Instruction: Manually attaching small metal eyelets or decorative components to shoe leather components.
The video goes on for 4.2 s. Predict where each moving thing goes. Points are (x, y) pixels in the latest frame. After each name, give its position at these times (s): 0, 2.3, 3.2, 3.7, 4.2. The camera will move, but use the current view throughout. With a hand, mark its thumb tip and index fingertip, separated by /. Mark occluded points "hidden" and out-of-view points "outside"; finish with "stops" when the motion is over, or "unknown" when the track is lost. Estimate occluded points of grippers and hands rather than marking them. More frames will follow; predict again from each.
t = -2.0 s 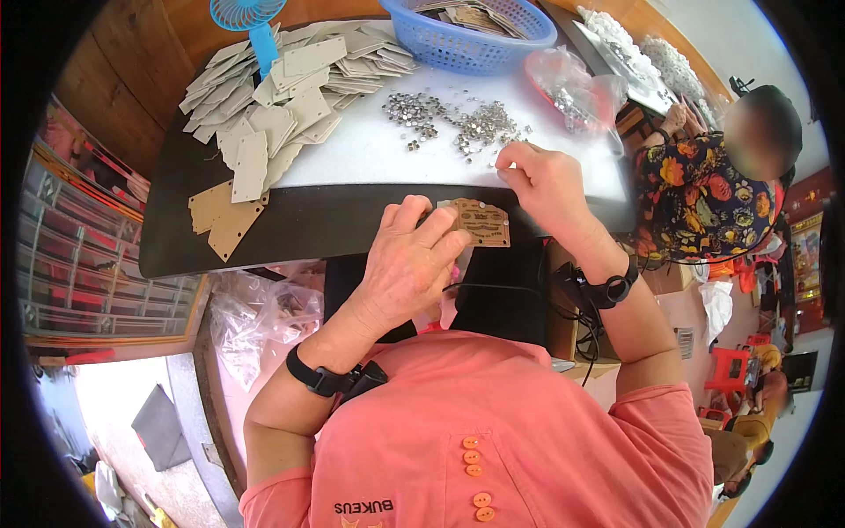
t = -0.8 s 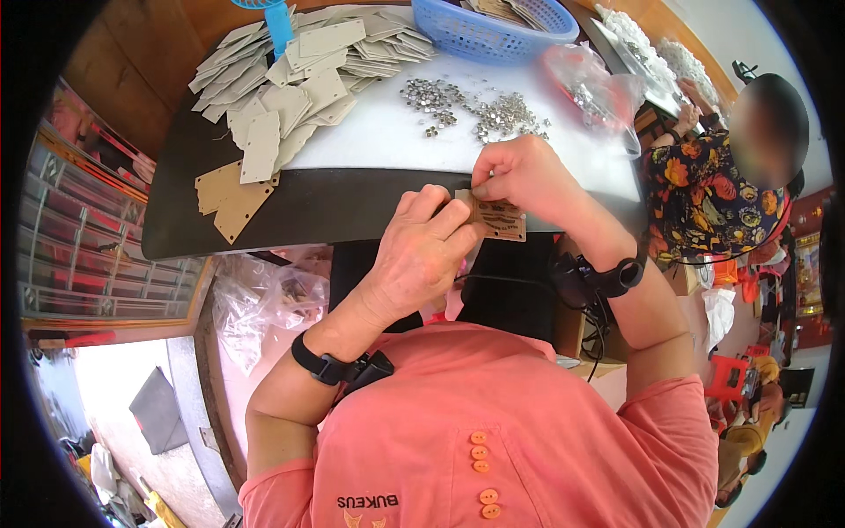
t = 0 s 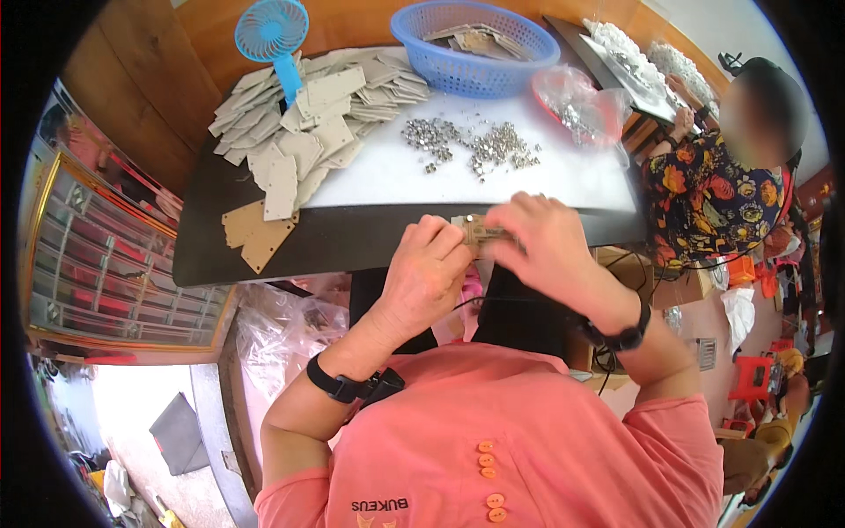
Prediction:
beige leather piece with punched holes: (280, 187) (280, 187) (290, 188) (257, 175) (401, 237)
left hand: (459, 269)/(474, 252) (737, 350)/(719, 303) (309, 218)/(278, 182) (231, 179)/(244, 176) (353, 247)/(359, 238)
right hand: (492, 247)/(495, 224) (428, 247)/(424, 240) (464, 241)/(458, 232) (463, 242)/(459, 233) (413, 231)/(407, 221)

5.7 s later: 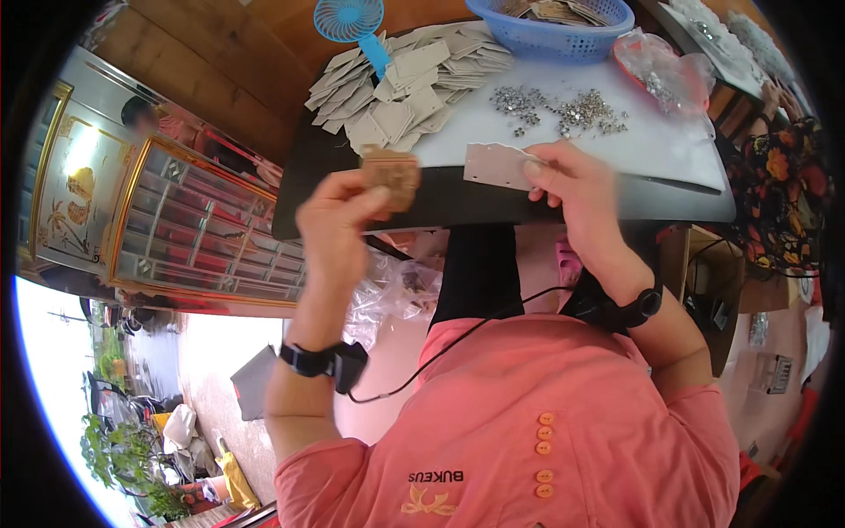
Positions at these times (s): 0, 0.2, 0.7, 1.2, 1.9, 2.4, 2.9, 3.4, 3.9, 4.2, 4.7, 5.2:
beige leather piece with punched holes: (500, 166) (498, 165) (525, 168) (647, 179) (553, 149) (559, 138) (538, 149) (554, 183) (556, 185) (561, 190) (546, 189) (564, 207)
brown printed leather patch: (391, 178) (477, 180) (439, 172) (477, 183) (494, 167) (512, 165) (519, 166) (538, 187) (531, 183) (534, 180) hidden hidden
left hand: (379, 191)/(373, 174) (468, 190)/(476, 171) (433, 178)/(442, 171) (470, 184)/(481, 172) (476, 168)/(479, 161) (497, 166)/(511, 157) (503, 161)/(517, 156) (512, 204)/(513, 186) (528, 193)/(527, 170) (533, 194)/(534, 166) (533, 197)/(532, 184) (553, 201)/(556, 173)
right hand: (528, 166)/(524, 157) (518, 176)/(511, 165) (550, 170)/(543, 172) (624, 169)/(603, 187) (579, 170)/(581, 157) (576, 166)/(571, 159) (560, 196)/(556, 182) (565, 201)/(578, 201) (547, 213)/(559, 198) (579, 194)/(583, 178) (566, 191)/(563, 172) (575, 198)/(578, 185)

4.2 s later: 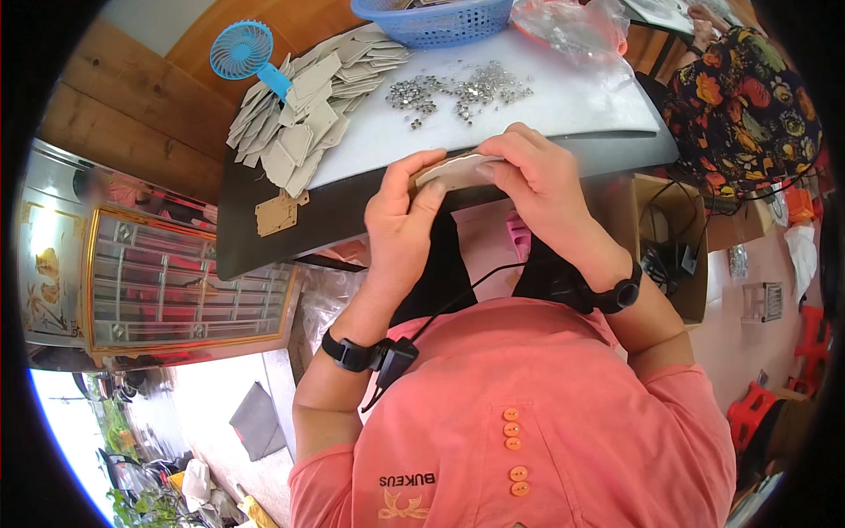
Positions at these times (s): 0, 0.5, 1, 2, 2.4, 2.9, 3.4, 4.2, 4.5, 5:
beige leather piece with punched holes: (457, 172) (446, 174) (461, 190) (427, 178) (434, 176) stops
left hand: (438, 182)/(435, 154) (441, 184)/(439, 172) (455, 184)/(458, 155) (427, 168)/(429, 147) (433, 166)/(432, 144) (431, 165)/(427, 145) (427, 167)/(424, 144) (428, 165)/(426, 142) (433, 165)/(429, 143) (435, 167)/(431, 144)
right hand: (487, 171)/(485, 153) (475, 170)/(466, 152) (477, 175)/(480, 162) (507, 108)/(507, 103) (502, 118)/(501, 113) (522, 105)/(521, 101) (557, 97)/(557, 95) (544, 108)/(545, 106) (542, 114)/(543, 112) (462, 150)/(462, 139)

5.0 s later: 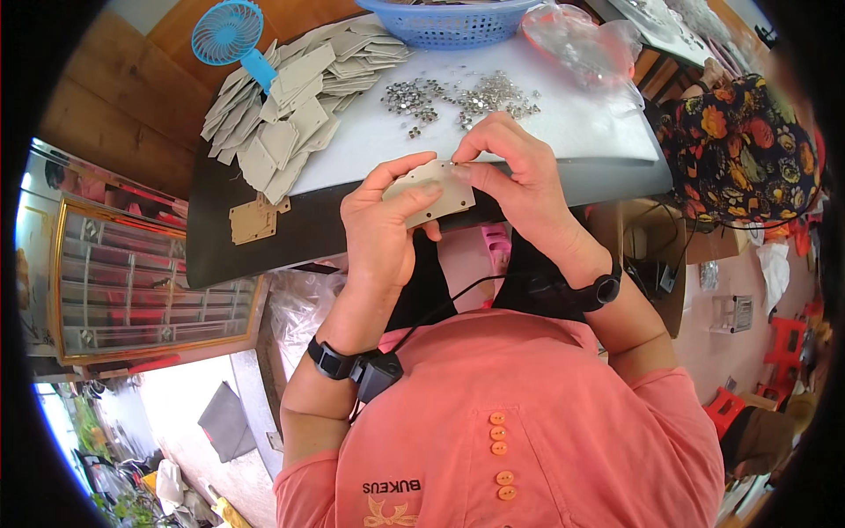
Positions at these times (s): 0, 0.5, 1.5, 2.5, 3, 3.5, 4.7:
beige leather piece with punched holes: (432, 193) (428, 193) (472, 241) (462, 262) (484, 199) (489, 216) (452, 193)
brown printed leather patch: hidden hidden (465, 227) (454, 245) hidden hidden hidden
left hand: (434, 185)/(430, 158) (443, 193)/(438, 163) (479, 252)/(484, 240) (488, 297)/(479, 270) (454, 217)/(457, 196) (467, 225)/(472, 199) (430, 196)/(430, 172)
right hand: (464, 169)/(468, 158) (456, 179)/(463, 169) (497, 229)/(525, 203) (503, 245)/(506, 227) (508, 193)/(511, 179) (511, 192)/(506, 181) (499, 128)/(496, 124)

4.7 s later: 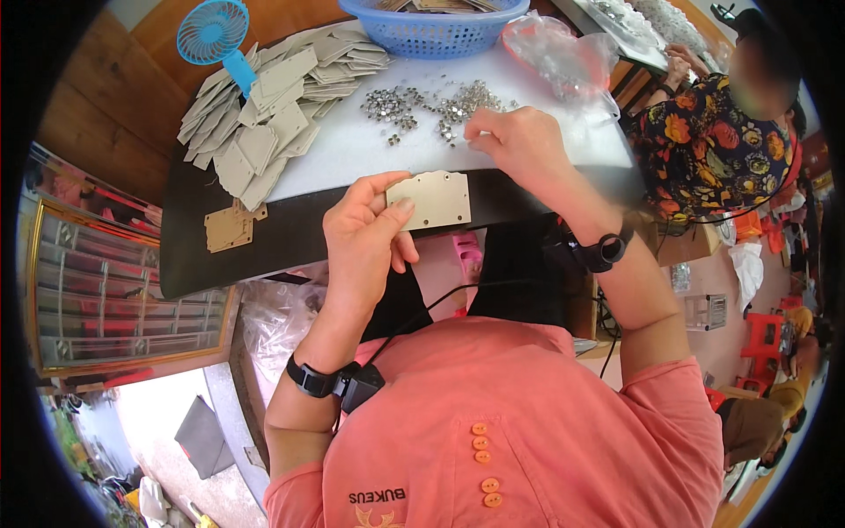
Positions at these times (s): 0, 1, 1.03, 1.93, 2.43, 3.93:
beige leather piece with punched holes: (429, 199) (428, 199) (428, 199) (433, 205) (434, 208) (423, 225)
small silver rivet: hidden hidden hidden (430, 183) hidden (424, 200)
left hand: (408, 203)/(407, 179) (410, 200)/(407, 177) (410, 200)/(408, 176) (421, 205)/(420, 182) (422, 213)/(423, 188) (393, 226)/(395, 210)
right hand: (475, 136)/(472, 132) (485, 140)/(484, 142) (485, 141)/(485, 142) (439, 182)/(440, 176) (429, 190)/(436, 181) (508, 140)/(499, 127)

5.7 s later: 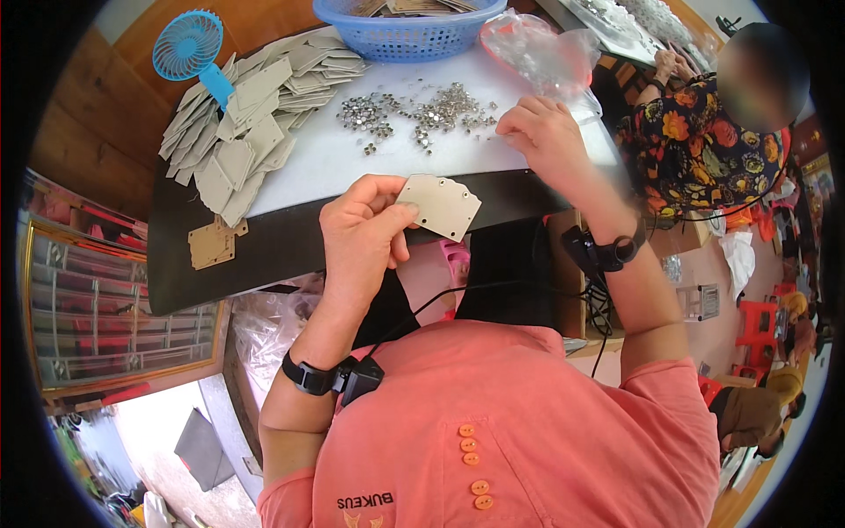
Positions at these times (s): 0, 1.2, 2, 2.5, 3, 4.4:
beige leather piece with punched holes: hidden (431, 202) (415, 197) (417, 194) (415, 195) (367, 216)
right hand: (506, 136)/(505, 135) (435, 173)/(429, 168) (422, 182)/(424, 174) (426, 183)/(427, 176) (423, 184)/(425, 177) (469, 168)/(472, 160)

